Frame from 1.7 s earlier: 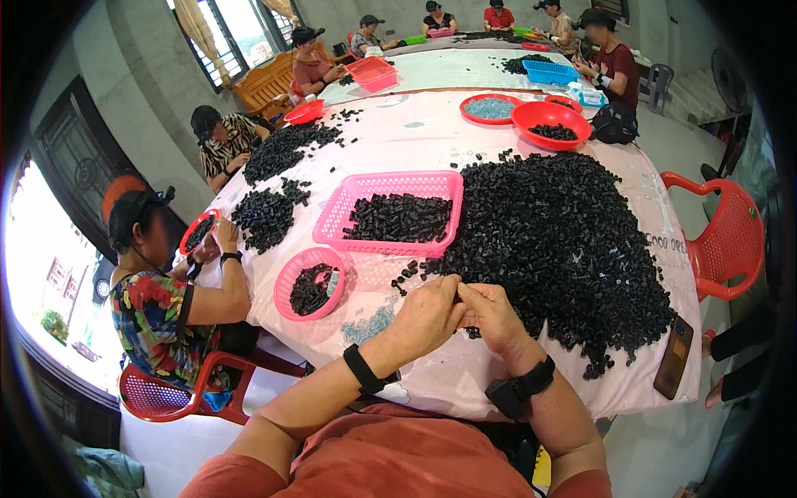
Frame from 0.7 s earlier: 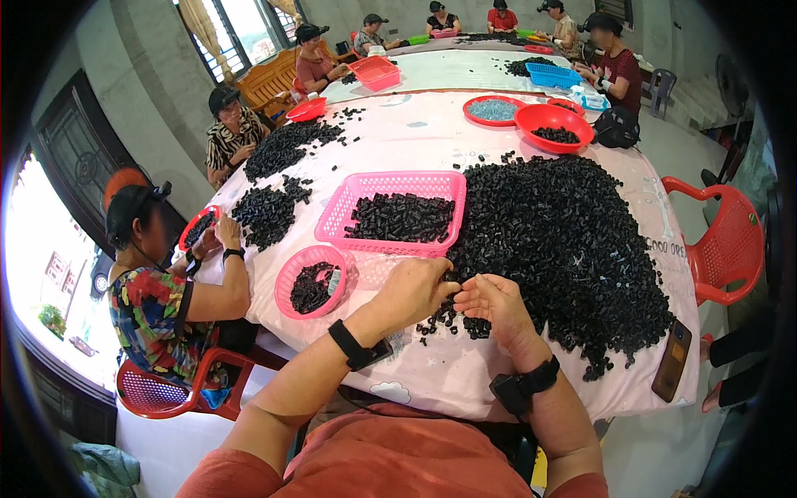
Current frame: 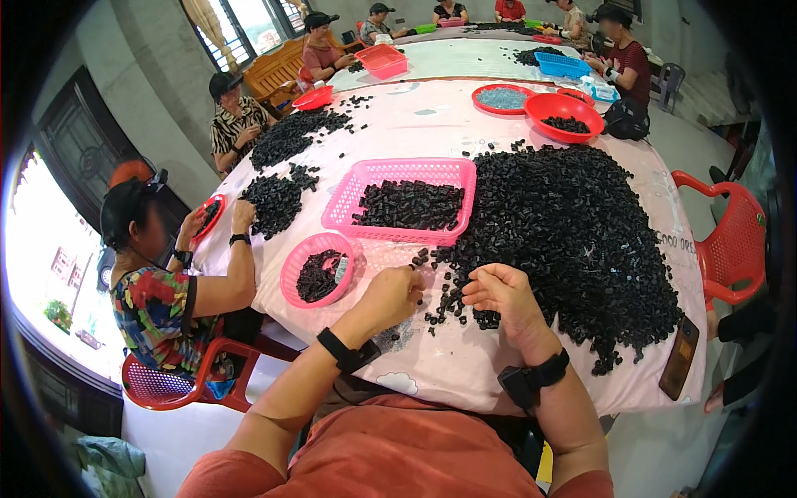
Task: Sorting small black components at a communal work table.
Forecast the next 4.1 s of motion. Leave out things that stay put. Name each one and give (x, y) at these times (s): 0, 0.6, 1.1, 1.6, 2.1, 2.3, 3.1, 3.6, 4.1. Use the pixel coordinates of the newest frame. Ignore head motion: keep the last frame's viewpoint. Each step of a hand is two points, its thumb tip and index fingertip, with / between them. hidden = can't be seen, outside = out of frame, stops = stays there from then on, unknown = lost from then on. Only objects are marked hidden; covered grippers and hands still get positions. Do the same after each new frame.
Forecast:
small black plastic component: hidden hidden hidden (462, 285) (453, 290) (448, 300) hidden hidden hidden
left hand: (416, 292)/(419, 288) (451, 298)/(453, 293) (396, 290)/(397, 284) (433, 305)/(441, 294) (434, 305)/(439, 298) (437, 302)/(444, 294) (431, 285)/(432, 282) (439, 266)/(441, 255) (454, 272)/(468, 251)
right hand: (481, 271)/(472, 276) (461, 293)/(455, 293) (468, 286)/(464, 288) (474, 280)/(468, 278) (468, 289)/(460, 285) (461, 294)/(454, 291) (487, 268)/(478, 264) (499, 262)/(496, 249) (506, 268)/(502, 247)

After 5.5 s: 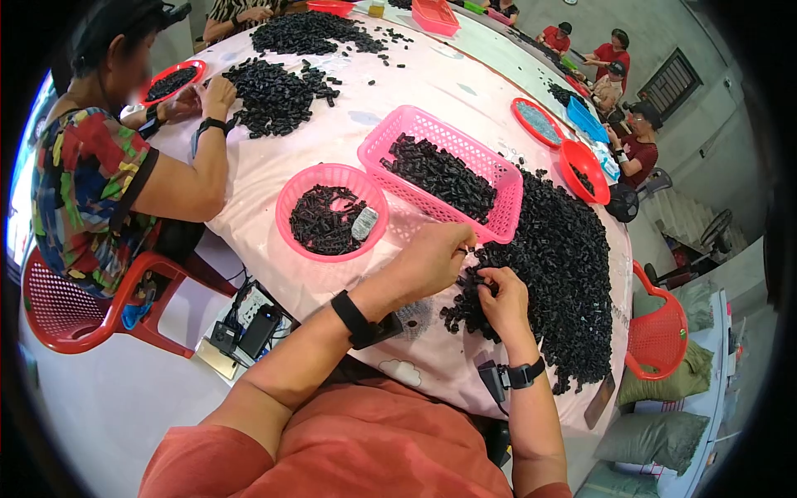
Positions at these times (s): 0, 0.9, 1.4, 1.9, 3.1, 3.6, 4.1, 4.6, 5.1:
small black plastic component: hidden hidden (458, 298) (462, 295) (482, 294) (484, 290) (482, 296) (482, 299) (469, 303)
left hand: (460, 249)/(468, 241) (430, 263)/(433, 262) (426, 271)/(425, 271) (464, 279)/(463, 276) (453, 290)/(459, 284) (441, 304)/(446, 296) (448, 288)/(457, 288) (443, 299)/(444, 299) (466, 295)/(466, 293)
right hand: (483, 287)/(484, 277) (463, 309)/(461, 301) (476, 296)/(473, 290) (476, 289)/(467, 282) (485, 300)/(482, 287) (489, 294)/(487, 283) (488, 298)/(484, 288) (488, 300)/(483, 291) (474, 306)/(470, 297)

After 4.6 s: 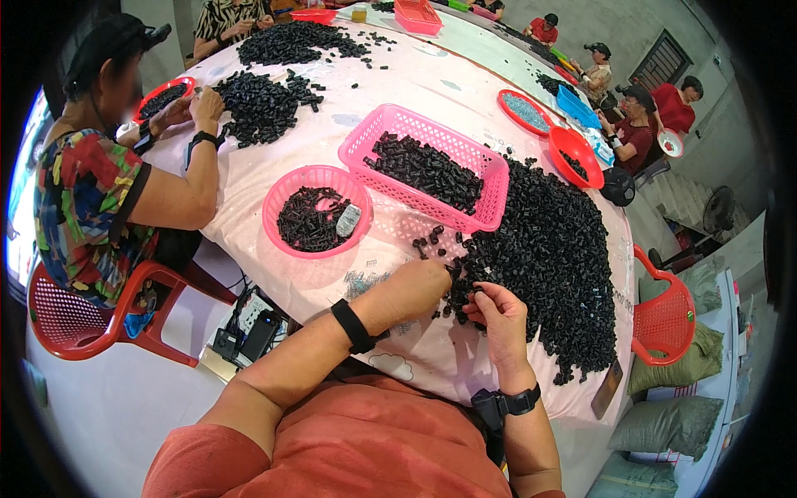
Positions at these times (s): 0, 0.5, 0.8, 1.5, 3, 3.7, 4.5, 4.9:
left hand: (434, 295)/(435, 296) (456, 289)/(455, 287) (456, 294)/(459, 291) (461, 292)/(471, 288) (475, 294)/(489, 272) (473, 286)/(488, 265) (470, 299)/(482, 273) (471, 301)/(482, 275)
right hand: (479, 294)/(474, 284) (466, 300)/(461, 292) (465, 301)/(461, 294) (464, 302)/(460, 296) (475, 293)/(465, 287) (477, 288)/(468, 285) stops

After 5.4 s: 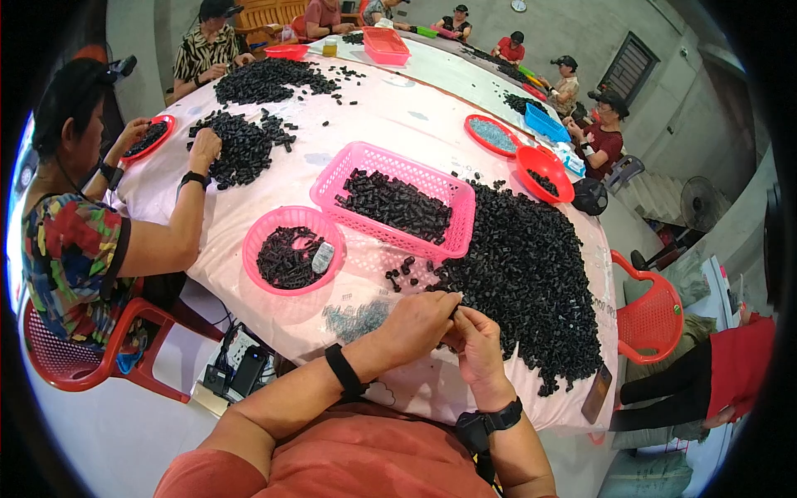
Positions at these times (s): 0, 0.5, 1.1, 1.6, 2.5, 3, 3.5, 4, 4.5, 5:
left hand: (451, 322)/(458, 299) (452, 326)/(456, 303) (455, 325)/(458, 304) (458, 244)/(458, 217) (419, 309)/(436, 302) (393, 297)/(399, 294) (384, 297)/(385, 294) (390, 302)/(391, 298) (425, 308)/(427, 304) (427, 307)/(431, 305)
right hand: (458, 313)/(446, 311) (459, 315)/(448, 313) (462, 318)/(449, 321) (466, 315)/(449, 316) (447, 326)/(434, 321) (449, 321)/(437, 317) (422, 310)/(420, 300) (423, 317)/(420, 305) (430, 319)/(427, 309) (433, 321)/(430, 311)

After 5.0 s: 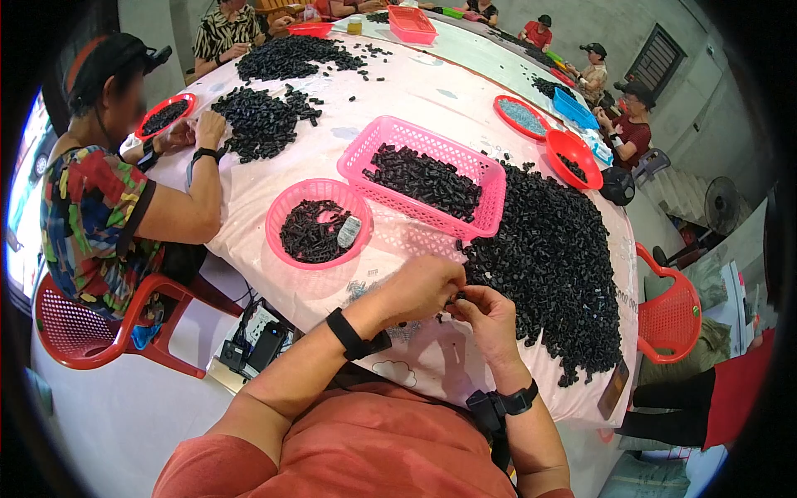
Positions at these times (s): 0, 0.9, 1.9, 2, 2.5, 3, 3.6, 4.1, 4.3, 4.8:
small black plastic component: (455, 296) (457, 295) (464, 296) (465, 295) hidden hidden (475, 298) (481, 304) (481, 300) hidden
left hand: (453, 286)/(458, 284) (430, 280)/(437, 276) (461, 290)/(466, 284) (463, 289)/(468, 284) (472, 286)/(475, 281) (472, 289)/(472, 283) (470, 308)/(480, 281) (477, 312)/(487, 289) (478, 310)/(486, 291) (447, 204)/(447, 171)
right hand: (459, 301)/(456, 291) (463, 301)/(458, 292) (468, 300)/(464, 294) (467, 301)/(463, 295) (472, 295)/(465, 291) (477, 291)/(468, 288) (482, 298)/(470, 297) (486, 298)/(474, 298) (491, 295)/(477, 298) (482, 304)/(469, 304)

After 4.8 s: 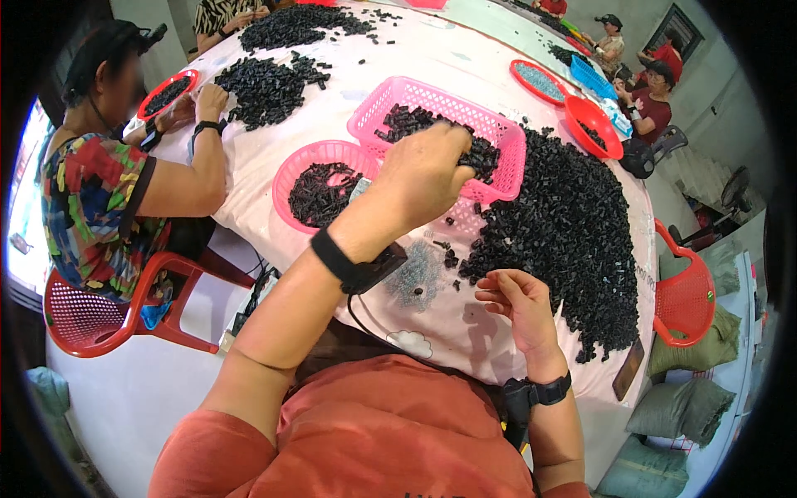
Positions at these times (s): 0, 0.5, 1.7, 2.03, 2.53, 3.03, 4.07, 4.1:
pile of small blue-grey metal clips: (412, 273) (406, 273) (453, 262) (456, 253) stops
left hand: (467, 167)/(467, 131) (375, 293)/(388, 232) (443, 244)/(448, 238) (455, 232)/(460, 228) (452, 233)/(457, 228) (469, 231)/(469, 228) (493, 273)/(499, 272) (494, 276)/(501, 275)
right hand: (502, 274)/(489, 274) (419, 319)/(437, 264) (445, 291)/(466, 253) (494, 264)/(495, 245) (496, 288)/(497, 270) (498, 281)/(502, 263) (534, 279)/(526, 274) (535, 279)/(526, 274)

